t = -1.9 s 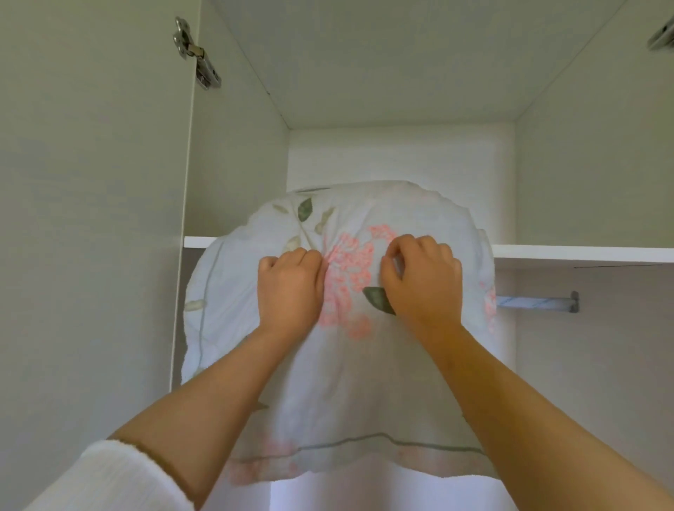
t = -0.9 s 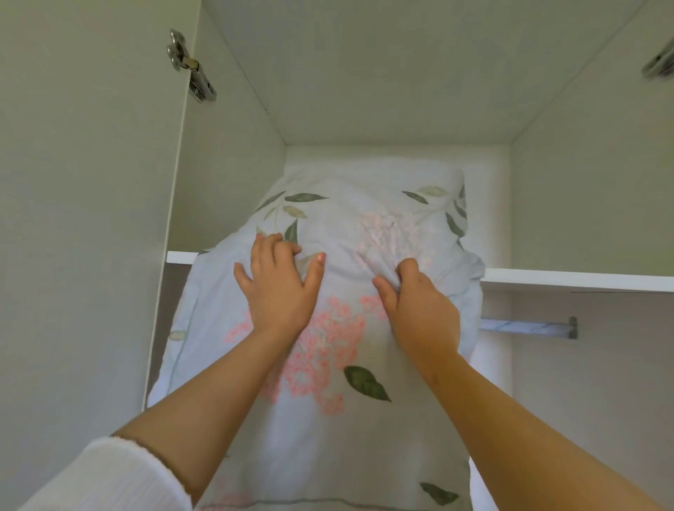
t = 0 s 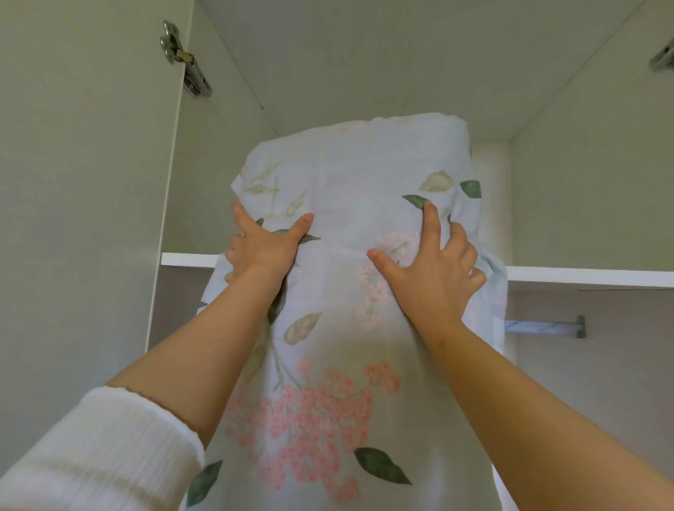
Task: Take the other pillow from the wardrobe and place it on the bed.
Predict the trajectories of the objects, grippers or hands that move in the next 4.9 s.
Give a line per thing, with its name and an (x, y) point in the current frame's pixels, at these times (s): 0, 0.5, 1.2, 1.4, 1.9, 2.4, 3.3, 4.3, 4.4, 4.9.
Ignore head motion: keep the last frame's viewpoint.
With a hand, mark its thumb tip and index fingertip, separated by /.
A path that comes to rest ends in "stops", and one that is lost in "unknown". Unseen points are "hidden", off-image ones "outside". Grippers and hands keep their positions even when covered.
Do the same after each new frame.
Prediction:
floral pillow: (342, 327) (348, 328) outside outside outside outside hidden hidden hidden hidden
white wardrobe door with black knob: (79, 232) (79, 232) (79, 232) (79, 232) (79, 232) (79, 232) (79, 232) outside outside outside
left hand: (309, 211)/(234, 203) (290, 239)/(240, 241) (275, 504)/(259, 474) outside outside outside unknown
right hand: (374, 246)/(428, 201) (401, 269)/(426, 273) outside outside outside outside unknown

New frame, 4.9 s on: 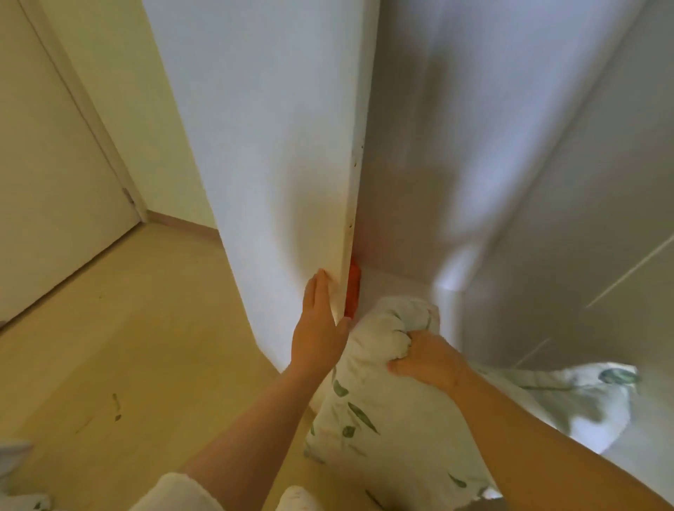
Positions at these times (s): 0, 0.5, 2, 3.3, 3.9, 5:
floral pillow: (405, 416) (422, 387) outside outside (285, 403) (342, 215)
white wardrobe door with black knob: (279, 169) (305, 129) (296, 254) stops
white wardrobe door with black knob: (637, 321) (637, 321) (637, 321) outside (542, 204) outside
left hand: (347, 309)/(320, 263) (377, 284)/(359, 232) (407, 501)/(438, 472) (370, 468)/(390, 438) (291, 351)/(304, 322) (351, 114)/(331, 77)
right hand: (380, 364)/(388, 356) (412, 334)/(417, 338) outside (539, 506)/outside (384, 340)/(401, 321) (454, 84)/(461, 5)

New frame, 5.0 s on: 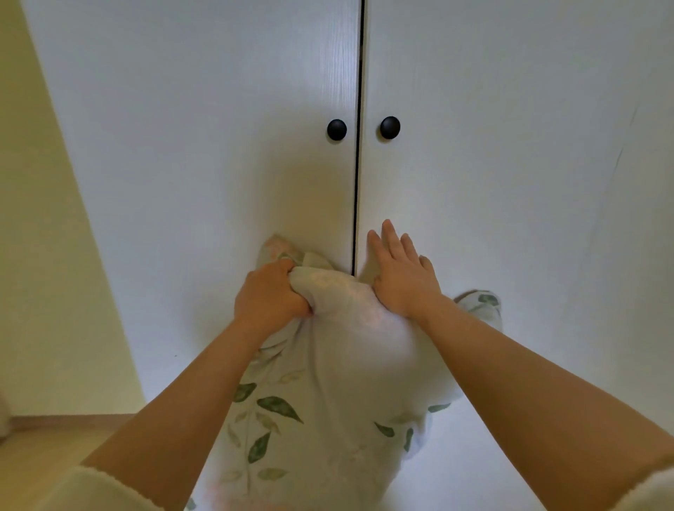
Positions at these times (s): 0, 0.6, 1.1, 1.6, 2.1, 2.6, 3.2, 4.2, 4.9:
floral pillow: (332, 395) (342, 392) (340, 440) outside outside outside outside hidden hidden
white wardrobe door with black knob: (490, 190) (479, 198) (474, 237) (474, 237) (474, 237) hidden hidden hidden hidden
left hand: (317, 307)/(298, 286) (324, 312)/(309, 291) (327, 375)/(313, 348) outside/(238, 509) outside outside outside unknown
right hand: (383, 273)/(371, 227) (381, 272)/(367, 233) (360, 403)/(354, 328) outside/(303, 495) outside outside outside unknown

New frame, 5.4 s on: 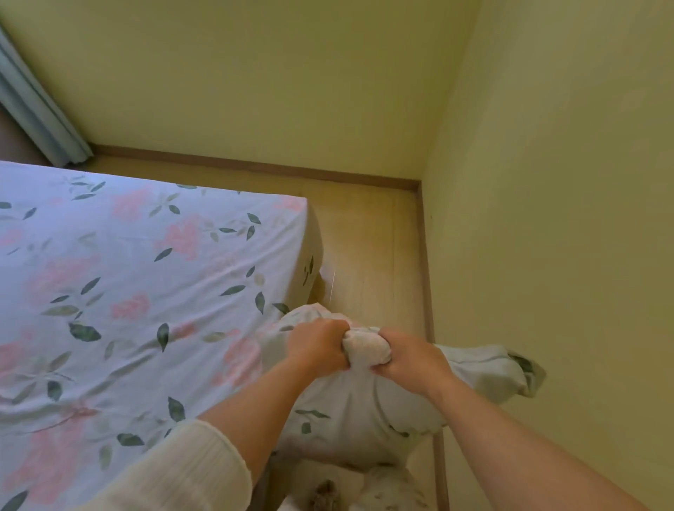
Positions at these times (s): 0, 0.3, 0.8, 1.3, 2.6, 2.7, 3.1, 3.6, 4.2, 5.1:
floral pillow: (363, 406) (366, 289) (376, 171) (351, 113) (185, 63) (171, 63) (125, 60) (61, 51) outside outside
left hand: (353, 357)/(349, 337) (358, 262)/(356, 249) (367, 155)/(364, 149) (343, 102)/(340, 99) (163, 57)/(156, 58) (152, 58)/(145, 59) (102, 56)/(97, 59) (36, 49)/(29, 53) outside outside
right hand: (366, 359)/(367, 342) (370, 256)/(372, 250) (377, 147)/(377, 145) (352, 93)/(354, 92) (170, 50)/(166, 50) (155, 49)/(152, 49) (106, 46)/(104, 48) (35, 37)/(31, 38) outside outside

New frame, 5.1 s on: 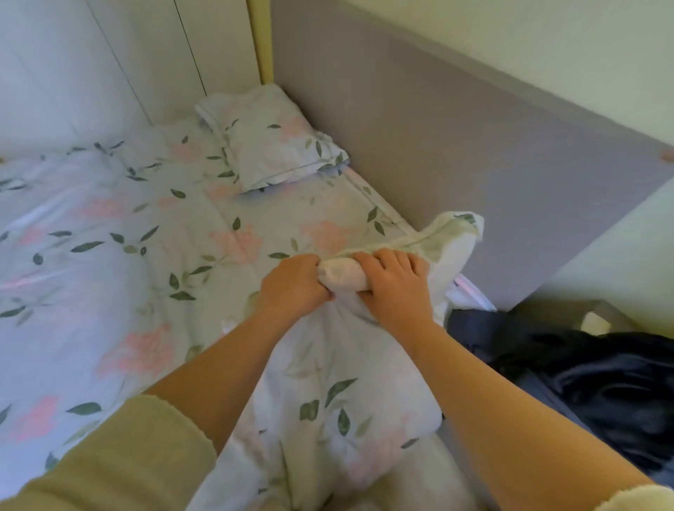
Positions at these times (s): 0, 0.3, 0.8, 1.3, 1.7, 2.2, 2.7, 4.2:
floral pillow: (342, 374) (315, 350) (333, 345) (349, 352) (347, 358) (340, 347) (349, 237) (372, 244)
left hand: (333, 288)/(321, 275) (293, 269)/(290, 246) (316, 351)/(304, 338) (336, 365)/(302, 355) (324, 360)/(310, 363) (310, 324)/(299, 331) (318, 207)/(309, 216) (364, 271)/(342, 263)
right hand: (366, 286)/(358, 272) (340, 300)/(333, 270) (349, 341)/(345, 315) (357, 352)/(373, 323) (365, 347)/(372, 336) (360, 311)/(365, 311) (369, 195)/(376, 203) (416, 249)/(418, 236)

